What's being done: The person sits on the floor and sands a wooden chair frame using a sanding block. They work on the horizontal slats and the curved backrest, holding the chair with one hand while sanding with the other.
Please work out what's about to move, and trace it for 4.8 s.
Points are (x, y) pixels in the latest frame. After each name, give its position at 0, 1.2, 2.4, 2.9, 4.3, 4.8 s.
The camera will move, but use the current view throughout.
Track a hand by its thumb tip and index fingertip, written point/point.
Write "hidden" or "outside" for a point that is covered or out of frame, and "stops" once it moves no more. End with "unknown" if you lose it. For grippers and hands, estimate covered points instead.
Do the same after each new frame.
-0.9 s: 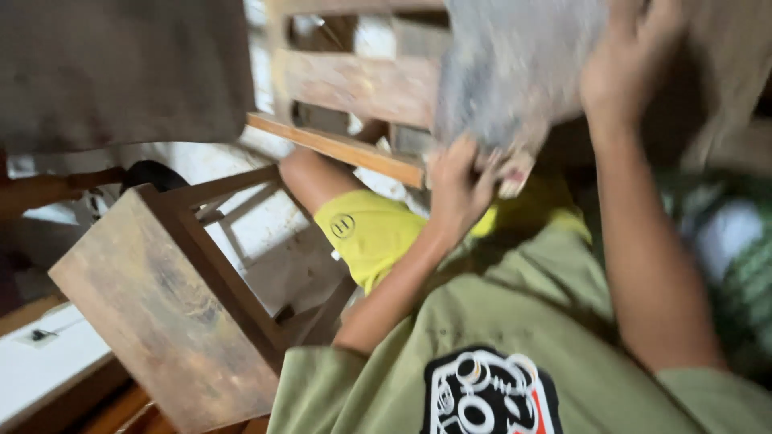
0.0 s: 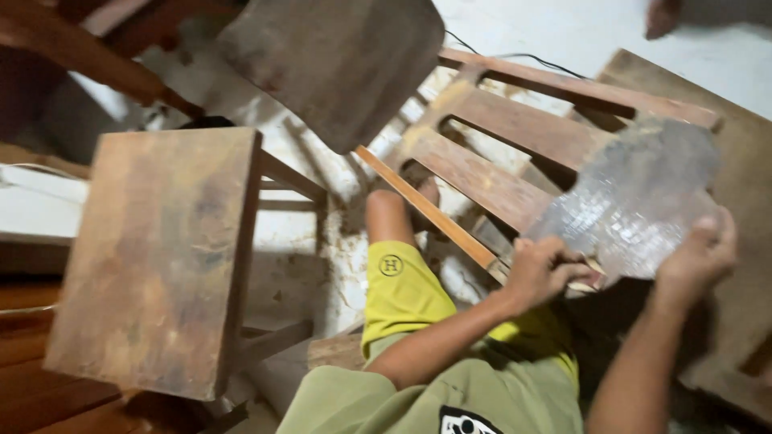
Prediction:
small folded sandpaper block: (586, 278) (586, 274) (570, 276) (569, 276) (663, 217) (666, 237)
left hand: (591, 271)/(574, 266) (589, 271)/(570, 261) (564, 272)/(557, 264) (581, 270)/(556, 264) (643, 221)/(644, 212) (641, 220)/(656, 220)
right hand: (709, 224)/(721, 210) (715, 221)/(727, 207) (685, 218)/(727, 205) (691, 216)/(729, 204) (756, 226)/(741, 203) outside/(735, 205)

